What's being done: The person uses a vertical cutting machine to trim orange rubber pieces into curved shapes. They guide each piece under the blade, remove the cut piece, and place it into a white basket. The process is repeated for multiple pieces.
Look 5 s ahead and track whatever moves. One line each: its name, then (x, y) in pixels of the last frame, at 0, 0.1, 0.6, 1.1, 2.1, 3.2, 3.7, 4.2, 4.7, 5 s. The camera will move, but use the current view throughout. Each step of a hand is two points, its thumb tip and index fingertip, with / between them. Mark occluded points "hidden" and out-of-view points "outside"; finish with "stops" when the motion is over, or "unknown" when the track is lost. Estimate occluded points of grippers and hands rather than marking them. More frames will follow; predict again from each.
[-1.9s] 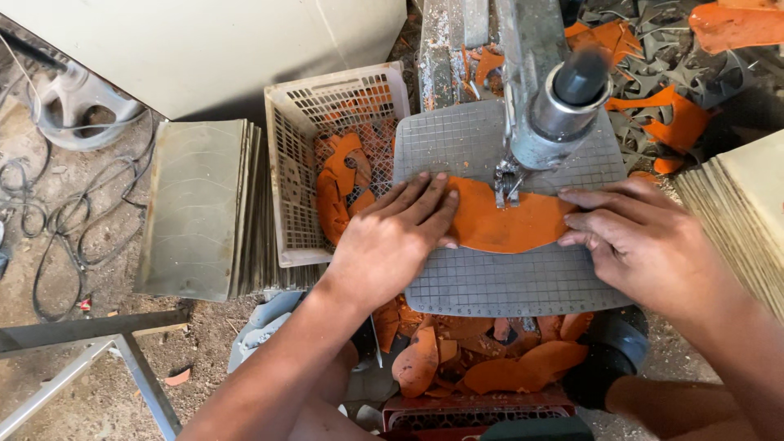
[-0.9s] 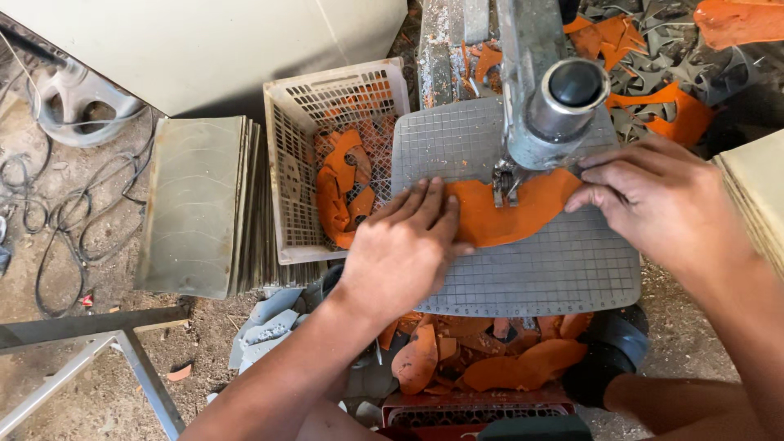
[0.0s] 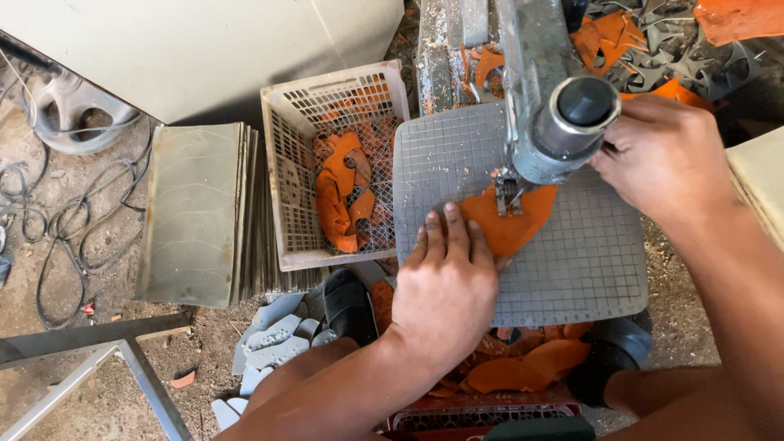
curved orange rubber piece: (511, 214) (511, 212) (499, 225) (501, 225) (499, 212) (495, 199) (502, 196) (495, 189) stops
left hand: (500, 260)/(465, 222) (505, 257)/(468, 218) (459, 272)/(457, 244) (476, 283)/(468, 250) (510, 290)/(485, 266) (539, 276)/(504, 250) (474, 227)/(490, 202) (473, 219)/(483, 188) (485, 224)/(474, 191) (486, 222)/(470, 191)
right hand: (581, 147)/(587, 120) (576, 143)/(585, 121) (531, 249)/(556, 210) (543, 241)/(552, 204) (559, 215)/(543, 207) (556, 189)/(538, 181) (506, 269)/(538, 244) (526, 259)/(541, 229) (547, 248)/(564, 237) (553, 243)/(567, 222)

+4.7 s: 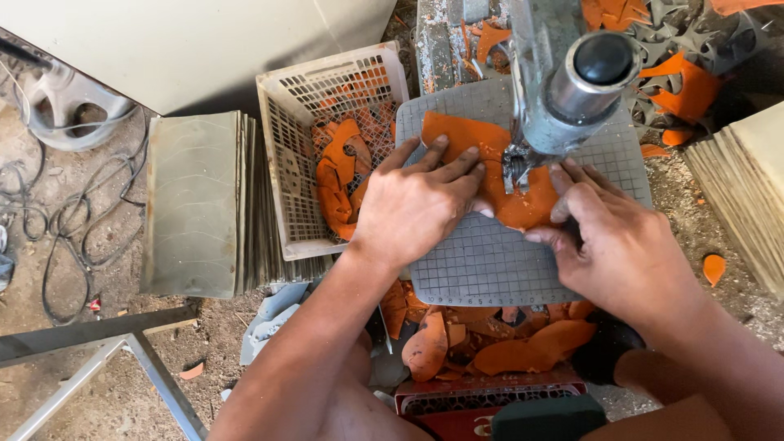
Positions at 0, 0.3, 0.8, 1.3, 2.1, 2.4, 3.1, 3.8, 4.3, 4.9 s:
curved orange rubber piece: (492, 169) (490, 168) (485, 160) (483, 155) (470, 139) (468, 139) (458, 104) (412, 133) (385, 150) (385, 150)
left hand: (486, 206)/(474, 172) (487, 203)/(470, 173) (491, 204)/(465, 167) (490, 196)/(458, 171) (490, 184)/(454, 160) (490, 180)/(452, 153) (453, 144)/(414, 89) (361, 151)/(326, 137) (354, 166)/(320, 147) (357, 171)/(331, 157)
right hand: (550, 228)/(568, 216) (557, 223)/(570, 200) (551, 211)/(566, 189) (554, 194)/(572, 184) (550, 177)/(572, 168) (548, 174)/(570, 159) (578, 95)/(591, 92) (474, 319)/(473, 294) (486, 303)/(484, 285) (626, 311)/(588, 261)

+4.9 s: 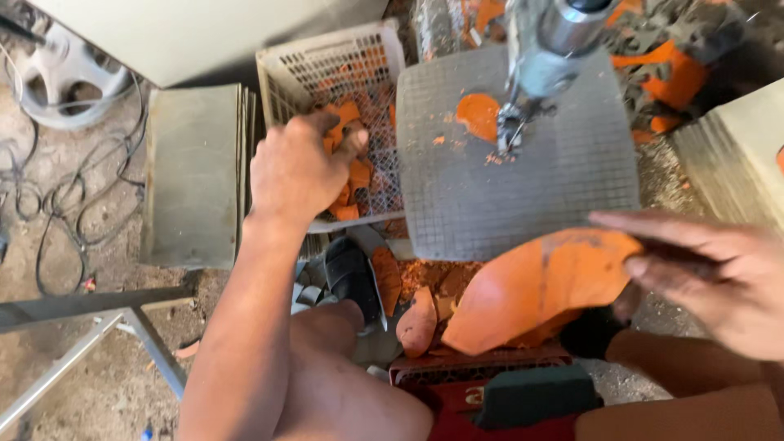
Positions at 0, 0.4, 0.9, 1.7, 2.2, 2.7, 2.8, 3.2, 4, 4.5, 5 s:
curved orange rubber piece: (541, 284) (553, 189) (601, 260) (514, 197) (513, 183) (511, 183) (510, 183) (508, 181) (516, 175) stops
left hand: (366, 134)/(340, 121) (469, 223)/(468, 190) (549, 257)/(550, 216) (469, 223)/(461, 171) (465, 202)/(460, 154) (456, 195)/(462, 153) (452, 194)/(462, 151) (459, 199)/(456, 155) (480, 207)/(457, 159) (497, 209)/(466, 170) (516, 205)/(488, 177)
right hand: (629, 273)/(593, 225) (646, 204)/(650, 174) (573, 286)/(570, 210) (567, 246)/(567, 218) (562, 231)/(566, 208) (556, 240)/(566, 215) (548, 243)/(563, 218) (559, 220)/(566, 214) (594, 180)/(583, 184) (595, 145)/(588, 140) (594, 127)/(592, 117)

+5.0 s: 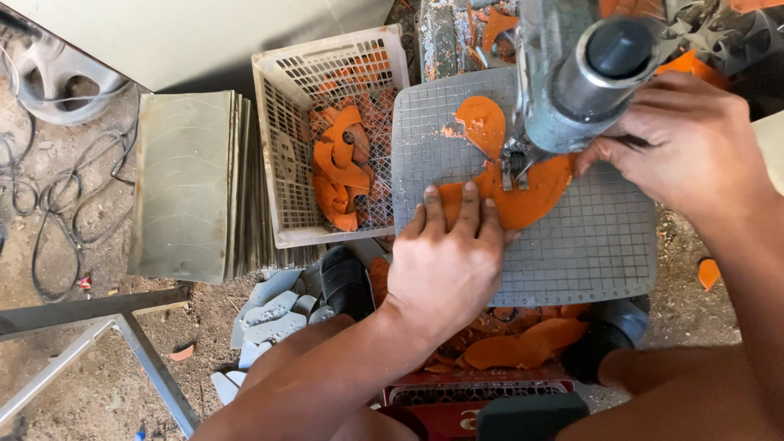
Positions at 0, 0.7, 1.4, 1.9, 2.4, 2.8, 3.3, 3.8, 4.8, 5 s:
curved orange rubber piece: (514, 200) (500, 205) (502, 206) (505, 193) (503, 191) (509, 191) (504, 186) (501, 180) (496, 163) (493, 160)
left hand: (509, 233)/(482, 202) (437, 253)/(444, 222) (483, 265)/(466, 233) (507, 268)/(484, 237) (485, 213)/(452, 199) (456, 140)/(459, 109) (482, 203)/(484, 169) (484, 201)/(480, 163) (487, 192)/(466, 155) (488, 191)/(465, 153)
right hand: (592, 153)/(590, 143) (542, 222)/(560, 178) (569, 192)/(552, 183) (572, 177)/(563, 175) (571, 183)/(594, 168) (483, 277)/(541, 236) (511, 263)/(546, 232) (521, 259)/(542, 222) (549, 237)/(564, 180) (552, 231)/(568, 190)

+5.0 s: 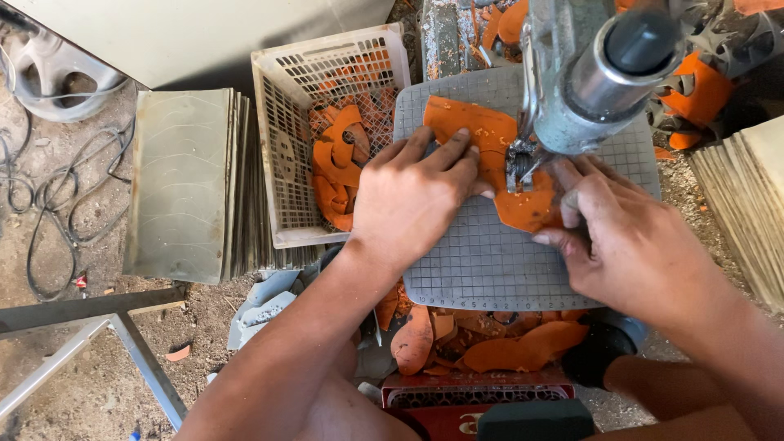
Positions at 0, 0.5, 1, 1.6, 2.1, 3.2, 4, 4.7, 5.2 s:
curved orange rubber piece: (495, 162) (490, 155) (488, 150) (483, 144) (480, 139) (448, 107) (378, 153) stops
black-smudged orange rubber piece: hidden hidden hidden hidden hidden hidden hidden (442, 389) (568, 243)
left hand: (489, 193)/(466, 154) (487, 183)/(456, 157) (488, 184)/(451, 164) (482, 177)/(450, 153) (478, 176)/(446, 156) (429, 152)/(380, 93) (348, 167)/(325, 153) (346, 167)/(326, 154) (451, 229)/(447, 221)
right hand: (554, 234)/(571, 193) (567, 221)/(575, 174) (572, 204)/(590, 186) (575, 186)/(599, 186) (583, 169)/(598, 176) (553, 158)/(564, 129) (423, 336)/(434, 293) (447, 389)/(429, 363) (564, 319)/(521, 280)

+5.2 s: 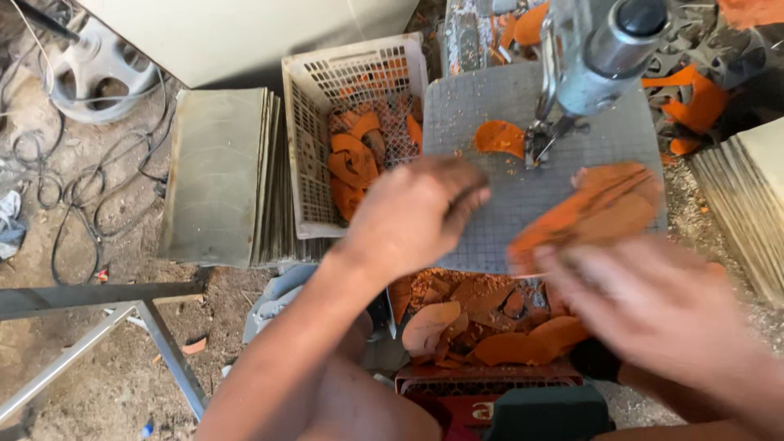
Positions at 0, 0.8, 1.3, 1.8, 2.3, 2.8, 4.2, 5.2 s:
black-smudged orange rubber piece: (590, 214) (547, 239) (577, 239) (577, 243) (536, 210) (522, 193) (533, 186) (540, 185)
left hand: (484, 197)/(478, 192) (508, 275)/(496, 213) (549, 315)/(549, 200) (506, 251)/(519, 209) (492, 239)/(491, 195) (474, 193)/(489, 160) (496, 216)/(485, 166) (532, 215)/(511, 185)
right hand: (585, 287)/(546, 249) (581, 304)/(564, 170) (571, 291)/(588, 203) (608, 287)/(594, 218) (590, 263)/(588, 233) (563, 249)/(566, 222) (611, 200)/(598, 189) (610, 145)/(611, 137)

